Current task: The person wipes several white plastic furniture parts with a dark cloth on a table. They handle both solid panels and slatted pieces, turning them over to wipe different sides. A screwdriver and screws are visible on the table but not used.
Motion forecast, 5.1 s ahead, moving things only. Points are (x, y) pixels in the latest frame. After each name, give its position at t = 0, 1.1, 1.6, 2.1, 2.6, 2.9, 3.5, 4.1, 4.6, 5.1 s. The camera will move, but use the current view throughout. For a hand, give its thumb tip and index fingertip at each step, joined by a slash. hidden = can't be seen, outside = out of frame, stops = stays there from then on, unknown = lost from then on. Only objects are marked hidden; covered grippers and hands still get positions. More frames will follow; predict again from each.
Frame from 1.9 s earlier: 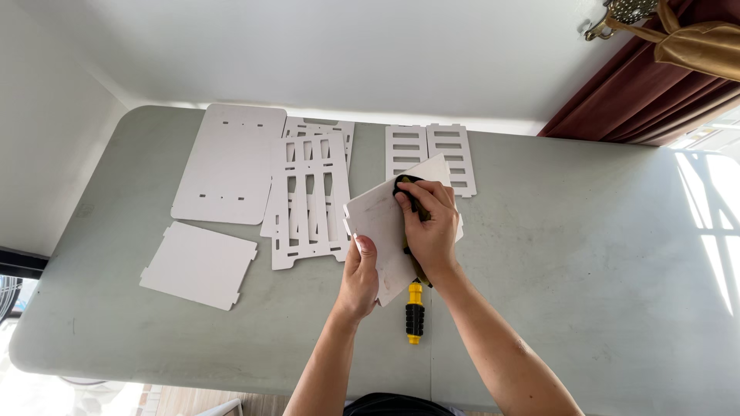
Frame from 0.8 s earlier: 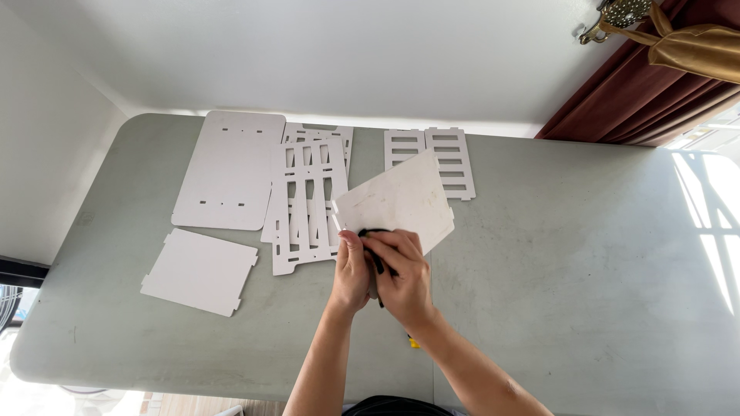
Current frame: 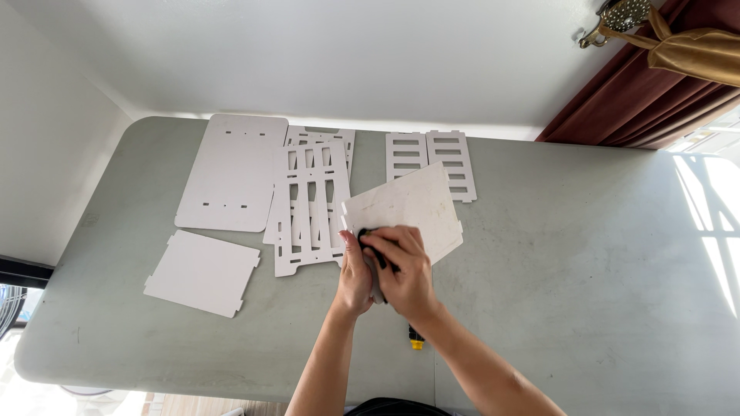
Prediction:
solid white plastic panel with tabs: (405, 226) (408, 227) (411, 227) (412, 225) (405, 225) (404, 227) (410, 230) (408, 244) (402, 237) (358, 218)
dark grey and olive cloth: (376, 251) (382, 233) (398, 217) (377, 231) (372, 233) (369, 233) (359, 222) (450, 212) (455, 190) (460, 211)
left hand: (342, 233)/(381, 222) (352, 230)/(386, 221) (357, 226)/(375, 214) (349, 217)/(390, 212) (340, 217)/(382, 217) (343, 227)/(378, 212) (356, 235)/(382, 220) (360, 257)/(384, 248) (344, 251)/(364, 236) (305, 232)/(321, 215)
right hand: (374, 249)/(366, 236) (376, 226)/(371, 215) (389, 204)/(387, 192) (379, 222)/(366, 216) (375, 230)/(361, 219) (379, 237)/(362, 213) (369, 228)/(353, 198) (440, 148)/(432, 161) (478, 131)/(455, 148) (468, 209)/(477, 172)

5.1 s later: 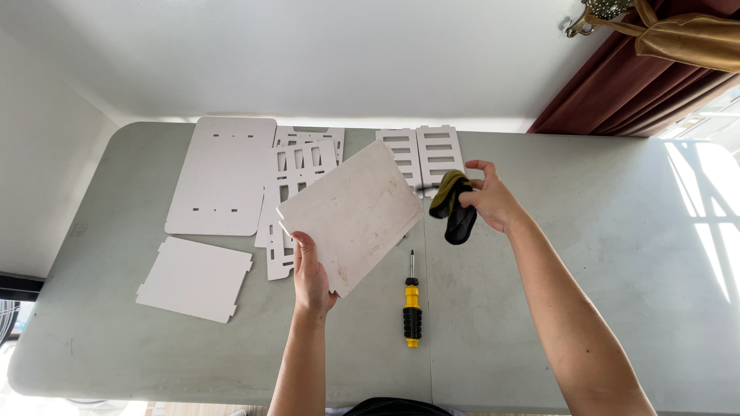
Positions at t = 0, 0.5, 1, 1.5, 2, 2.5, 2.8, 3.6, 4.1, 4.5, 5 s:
solid white plastic panel with tabs: (351, 217) (356, 222) (357, 214) (372, 208) (389, 205) (369, 160) (366, 151) (356, 170) (365, 169) (372, 168) (358, 171)
dark grey and olive cloth: (454, 207) (464, 236) (476, 247) (430, 215) (429, 199) (365, 235) (367, 222) (362, 256) (368, 234) (363, 217) (400, 187)
left hand: (298, 233)/(315, 216) (305, 234)/(322, 217) (305, 223)/(323, 209) (323, 213)/(344, 197) (341, 208)/(364, 194) (310, 169)/(339, 159) (301, 172)/(332, 158) (308, 177)/(326, 162) (311, 178)/(332, 165) (319, 176)/(344, 164) (308, 194)/(327, 171)
right hand: (463, 204)/(470, 167) (442, 224)/(454, 202) (465, 222)/(489, 224) (445, 186)/(440, 191) (417, 172)/(429, 140) (371, 247)/(341, 224) (377, 235)/(347, 221) (379, 252)/(352, 233) (384, 247)/(353, 226) (383, 228)/(350, 208) (407, 199)/(379, 171)

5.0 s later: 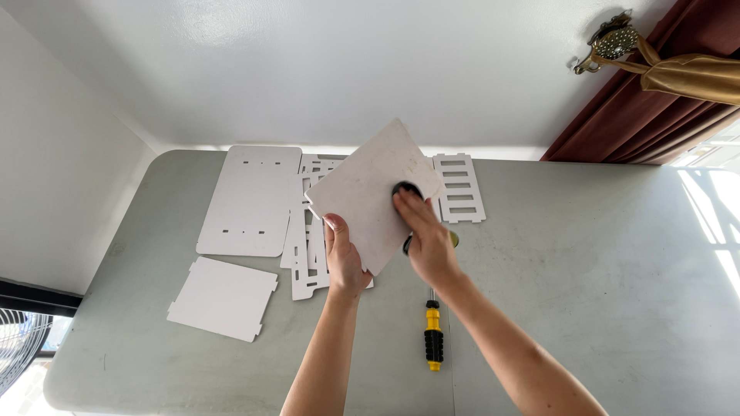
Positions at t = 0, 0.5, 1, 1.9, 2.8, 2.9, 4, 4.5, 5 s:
solid white plastic panel with tabs: (375, 194) (362, 185) (363, 204) (372, 209) (360, 199) (364, 196) (377, 217) (382, 225) (385, 219)
dark grey and olive cloth: (414, 210) (378, 269) (435, 214) (422, 220) (378, 275) (371, 303) (360, 261) (418, 237) (402, 252)
left hand: (328, 216)/(345, 194) (318, 211)/(330, 192) (315, 231)/(333, 211) (327, 234)/(348, 213) (308, 227)/(332, 205) (309, 229)/(337, 208) (320, 237)/(358, 221) (353, 243)/(373, 238) (344, 234)/(365, 220)
right hand: (421, 222)/(394, 194) (394, 277)/(367, 255) (435, 222)/(417, 197) (426, 233)/(408, 207) (391, 279)/(368, 256) (377, 280)/(361, 257) (360, 273)/(344, 241) (408, 193)/(415, 160) (390, 252)/(363, 229)

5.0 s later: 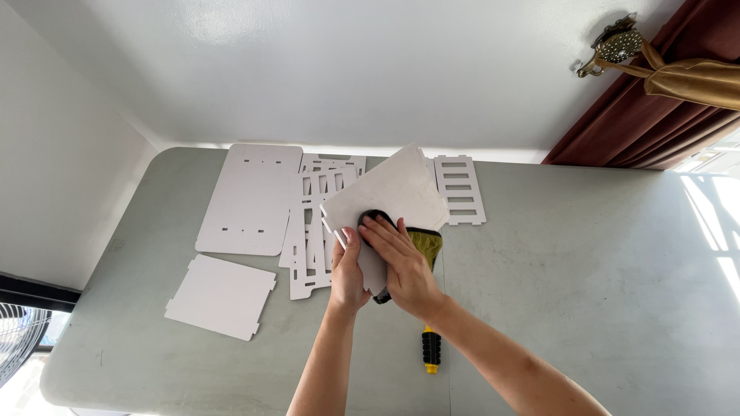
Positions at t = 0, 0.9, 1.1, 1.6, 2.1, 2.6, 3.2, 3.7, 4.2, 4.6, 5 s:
solid white plastic panel with tabs: (386, 215) (394, 223) (392, 223) (390, 229) (390, 233) (388, 217) (402, 234) (400, 245) (392, 224) (399, 240) (402, 252)
dark grey and olive cloth: (402, 248) (414, 254) (400, 249) (406, 255) (420, 255) (371, 284) (405, 257) (422, 250) (379, 280) (415, 252) (430, 248)
left hand: (345, 229)/(366, 216) (358, 238)/(372, 223) (357, 234)/(372, 220) (358, 240)/(372, 227) (359, 243)/(374, 230) (335, 230)/(365, 218) (357, 253)/(378, 234) (356, 258)/(382, 246) (341, 245)/(362, 228) (354, 253)/(378, 242) (363, 259)/(370, 277)
right hand: (390, 249)/(364, 224) (415, 219)/(388, 200) (404, 233)/(378, 218) (407, 225)/(380, 213) (416, 214)/(393, 198) (374, 288)/(354, 265) (395, 218)/(400, 178) (424, 196)/(441, 168) (370, 267)/(361, 228) (406, 201)/(407, 167) (422, 174)/(421, 192)

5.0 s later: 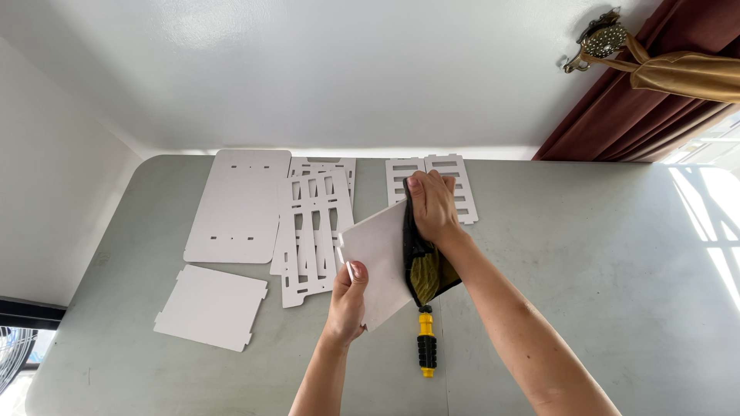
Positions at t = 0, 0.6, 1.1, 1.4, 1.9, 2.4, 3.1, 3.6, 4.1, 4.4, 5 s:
solid white plastic panel with tabs: (397, 257) (400, 260) (391, 235) (380, 216) (386, 231) (393, 245) (410, 283) (400, 280) (402, 284) (413, 281) (395, 265)
dark grey and olive cloth: (424, 252) (432, 235) (405, 252) (368, 278) (416, 248) (438, 245) (449, 252) (437, 243) (433, 243) (434, 239) (431, 215)
left hand: (357, 265)/(365, 283) (363, 262)/(370, 284) (350, 244)/(372, 235) (335, 234)/(359, 224) (340, 243)/(367, 233) (353, 258)/(375, 247) (401, 279)/(409, 254) (407, 262)/(414, 248) (417, 264)/(416, 250) (415, 254)/(419, 251) (372, 257)/(387, 255)
right hand: (413, 177)/(414, 195) (440, 154)/(436, 160) (391, 230)/(403, 191) (364, 279)/(369, 237) (414, 206)/(434, 175) (452, 163)/(445, 178) (451, 174)/(452, 211) (416, 199)/(413, 201) (403, 192)/(407, 208) (414, 170)/(416, 210) (462, 159)/(449, 151)

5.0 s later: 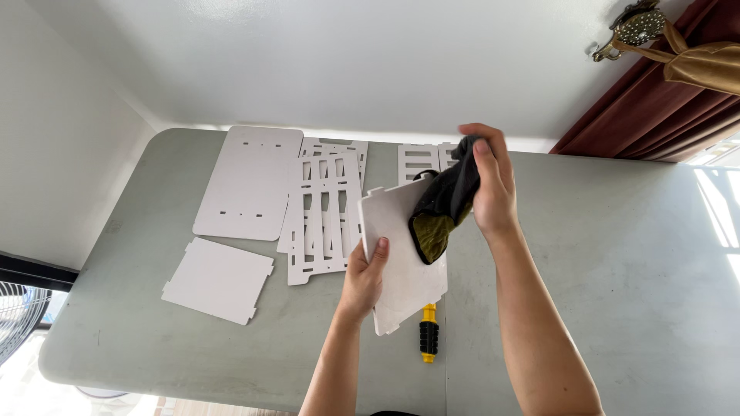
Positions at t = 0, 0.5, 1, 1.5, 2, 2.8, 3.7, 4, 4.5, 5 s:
solid white plastic panel with tabs: (404, 252) (388, 262) (377, 244) (382, 237) (380, 236) (387, 233) (404, 265) (405, 265) (385, 224) (390, 233)
dark grey and olive cloth: (444, 203) (488, 202) (406, 239) (379, 265) (410, 248) (380, 266) (429, 227) (430, 223) (407, 245) (406, 254)
left hand: (380, 242)/(395, 242) (360, 247)/(371, 253) (348, 235)/(357, 221) (324, 236)/(361, 208) (339, 235)/(367, 218) (333, 229)/(359, 207) (378, 256)/(392, 267) (377, 251)/(392, 268) (349, 222)/(377, 211) (353, 224)/(380, 213)
right hand: (480, 147)/(466, 138) (526, 167)/(551, 165) (413, 211)/(417, 199) (359, 251)/(355, 211) (399, 211)/(390, 179) (358, 253)/(355, 211) (429, 144)/(432, 186) (441, 144)/(427, 169) (402, 206)/(429, 173) (392, 206)/(414, 164)

